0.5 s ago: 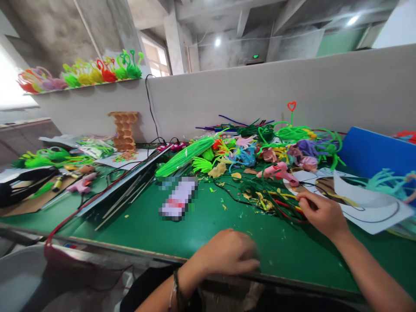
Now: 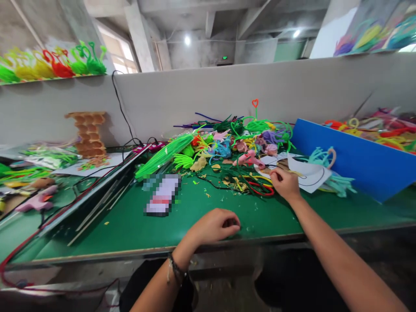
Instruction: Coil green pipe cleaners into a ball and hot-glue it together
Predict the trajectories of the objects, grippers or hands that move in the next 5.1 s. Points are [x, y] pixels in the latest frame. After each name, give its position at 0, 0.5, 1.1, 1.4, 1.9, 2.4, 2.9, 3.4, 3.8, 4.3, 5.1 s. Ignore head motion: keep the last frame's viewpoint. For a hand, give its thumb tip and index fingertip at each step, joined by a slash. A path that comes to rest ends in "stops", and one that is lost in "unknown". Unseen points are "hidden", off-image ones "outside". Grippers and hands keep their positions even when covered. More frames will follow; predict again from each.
dark green pipe cleaner: hidden hidden hidden [246, 167] [271, 144] [272, 145] [290, 153] [293, 122] [282, 126] [273, 146] [237, 192]
dark green pipe cleaner: hidden hidden hidden hidden hidden hidden hidden [240, 184] [240, 182] [237, 148] [224, 170]
left hand: [238, 230]/[241, 232] [238, 217]/[241, 220] [220, 185]/[226, 170] [227, 182]/[234, 172] [211, 176]/[209, 171] [246, 181]/[247, 178] [245, 178]/[247, 179] [243, 180]/[243, 181] [244, 177]/[242, 173] [228, 134]/[224, 136] [215, 169]/[212, 172]
right hand: [272, 174]/[269, 178] [244, 178]/[243, 178] [256, 171]/[249, 160] [255, 173]/[248, 173] [278, 154]/[275, 146] [279, 154]/[274, 157] [293, 157]/[288, 156] [295, 157]/[293, 154] [291, 158]/[289, 155] [287, 159]/[281, 158] [246, 179]/[238, 184]

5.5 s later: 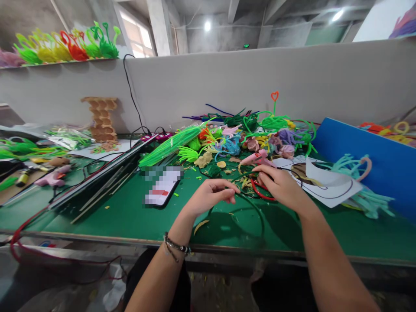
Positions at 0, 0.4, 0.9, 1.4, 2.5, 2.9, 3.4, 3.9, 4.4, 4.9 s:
dark green pipe cleaner: [255, 208] [260, 221] [276, 204] [263, 201] [266, 202] [276, 208] [270, 215] [276, 212] [271, 222] [276, 214]
dark green pipe cleaner: [211, 208] [218, 208] [218, 184] [209, 208] [221, 193] [217, 190] [219, 200] [218, 201] [210, 213] [207, 209]
left hand: [237, 193]/[239, 195] [250, 204]/[250, 209] [224, 174]/[226, 174] [236, 184]/[241, 187] [241, 191]/[243, 194] [235, 190]/[234, 196] [239, 203]/[233, 221] [242, 201]/[239, 210] [240, 194]/[240, 212] [238, 194]/[238, 209]
right hand: [260, 173]/[251, 174] [232, 196]/[222, 190] [245, 186]/[239, 176] [240, 186]/[229, 186] [242, 186]/[238, 188] [243, 191]/[236, 192] [248, 204]/[236, 211] [246, 198]/[246, 205] [249, 193]/[245, 187] [248, 193]/[239, 197]

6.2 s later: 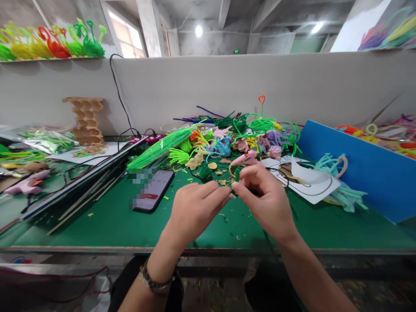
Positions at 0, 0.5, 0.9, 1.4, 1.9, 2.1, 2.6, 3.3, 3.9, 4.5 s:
dark green pipe cleaner: [260, 192] [254, 201] [298, 225] [272, 208] [273, 198] [302, 191] [258, 210] [256, 223] [267, 212] [255, 228]
dark green pipe cleaner: [211, 198] [195, 216] [201, 201] [208, 204] [209, 202] [205, 201] [210, 197] [228, 206] [229, 197] [229, 204]
left hand: [230, 195]/[229, 199] [225, 193]/[225, 210] [222, 196]/[224, 209] [227, 201]/[227, 213] [229, 196]/[229, 207] [228, 196]/[229, 211] [224, 194]/[223, 202] [233, 207]/[229, 210] [231, 203]/[230, 203] [230, 203]/[228, 204]
right hand: [234, 184]/[239, 189] [234, 193]/[226, 189] [232, 205]/[232, 217] [236, 205]/[234, 214] [242, 192]/[246, 183] [243, 194]/[236, 193] [237, 198]/[232, 208] [241, 202]/[242, 220] [246, 191]/[240, 192] [250, 214]/[244, 221]

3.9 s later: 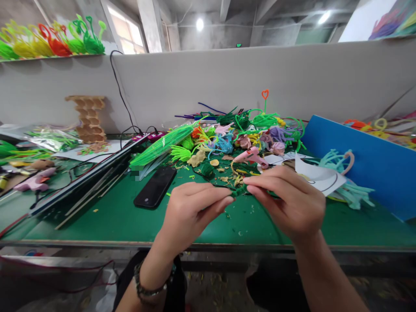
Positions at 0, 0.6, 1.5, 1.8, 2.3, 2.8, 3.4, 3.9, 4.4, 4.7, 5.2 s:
dark green pipe cleaner: [270, 208] [257, 224] [274, 222] [266, 193] [265, 174] [258, 225] [253, 219] [255, 188] [261, 187] [255, 199] [243, 189]
dark green pipe cleaner: [231, 193] [231, 200] [236, 197] [235, 196] [235, 198] [231, 203] [235, 198] [205, 188] [206, 180] [213, 185] [200, 202]
left hand: [233, 199]/[232, 199] [231, 199]/[229, 200] [235, 202]/[233, 200] [231, 202]/[229, 200] [234, 204]/[231, 202] [226, 201]/[223, 200] [233, 202]/[229, 200] [222, 180]/[225, 188] [225, 164]/[226, 179] [223, 177]/[223, 180] [224, 180]/[223, 194]
right hand: [249, 188]/[242, 188] [252, 210]/[246, 217] [254, 195]/[261, 203] [259, 194]/[258, 198] [256, 192]/[256, 189] [254, 209]/[256, 231] [253, 192]/[257, 213] [241, 178]/[239, 181] [241, 171]/[240, 177] [237, 172]/[241, 187] [227, 180]/[224, 181]

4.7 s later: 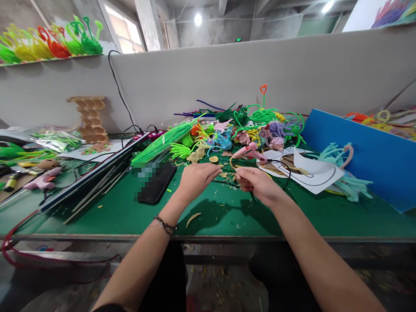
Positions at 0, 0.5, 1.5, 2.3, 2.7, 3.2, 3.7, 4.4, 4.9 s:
dark green pipe cleaner: [252, 192] [241, 183] [238, 188] [239, 191] [243, 194] [241, 190] [240, 186] [261, 188] [264, 189]
dark green pipe cleaner: [211, 180] [199, 196] [203, 185] [206, 187] [207, 188] [209, 182] [206, 197] [214, 185] [211, 185]
left hand: [221, 172]/[221, 175] [222, 175]/[222, 189] [219, 182]/[216, 191] [224, 192]/[218, 198] [220, 187]/[224, 190] [217, 182]/[219, 179] [218, 189]/[212, 209] [220, 187]/[214, 191] [218, 183]/[218, 191]
right hand: [235, 167]/[239, 182] [225, 175]/[223, 176] [225, 184]/[220, 184] [225, 185]/[218, 186] [226, 189]/[229, 196] [221, 183]/[220, 191] [222, 191]/[216, 192] [222, 183]/[229, 197] [220, 188]/[218, 191]

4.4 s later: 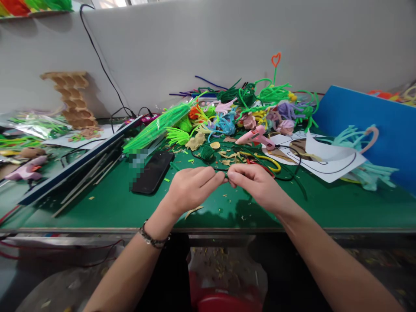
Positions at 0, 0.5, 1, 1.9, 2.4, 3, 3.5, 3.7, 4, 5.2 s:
dark green pipe cleaner: [276, 179] [278, 180] [280, 178] [291, 178] [308, 152] [287, 156] [274, 180] [269, 180] [272, 175] [302, 153]
dark green pipe cleaner: [218, 175] [214, 175] [211, 182] [219, 172] [214, 172] [217, 171] [221, 172] [221, 170] [224, 171] [233, 158]
left hand: [225, 178]/[217, 182] [222, 173]/[221, 181] [226, 182]/[215, 196] [220, 171]/[222, 167] [221, 175]/[219, 183] [216, 171]/[218, 173] [218, 170]/[218, 171] [212, 168]/[219, 166] [215, 168]/[221, 168] [237, 160]/[234, 157]
right hand: [227, 173]/[236, 189] [224, 179]/[222, 181] [229, 182]/[223, 180] [226, 176]/[224, 179] [237, 178]/[228, 175] [236, 173]/[233, 183] [237, 164]/[238, 179] [241, 166]/[240, 181] [241, 168]/[242, 179] [256, 160]/[244, 156]

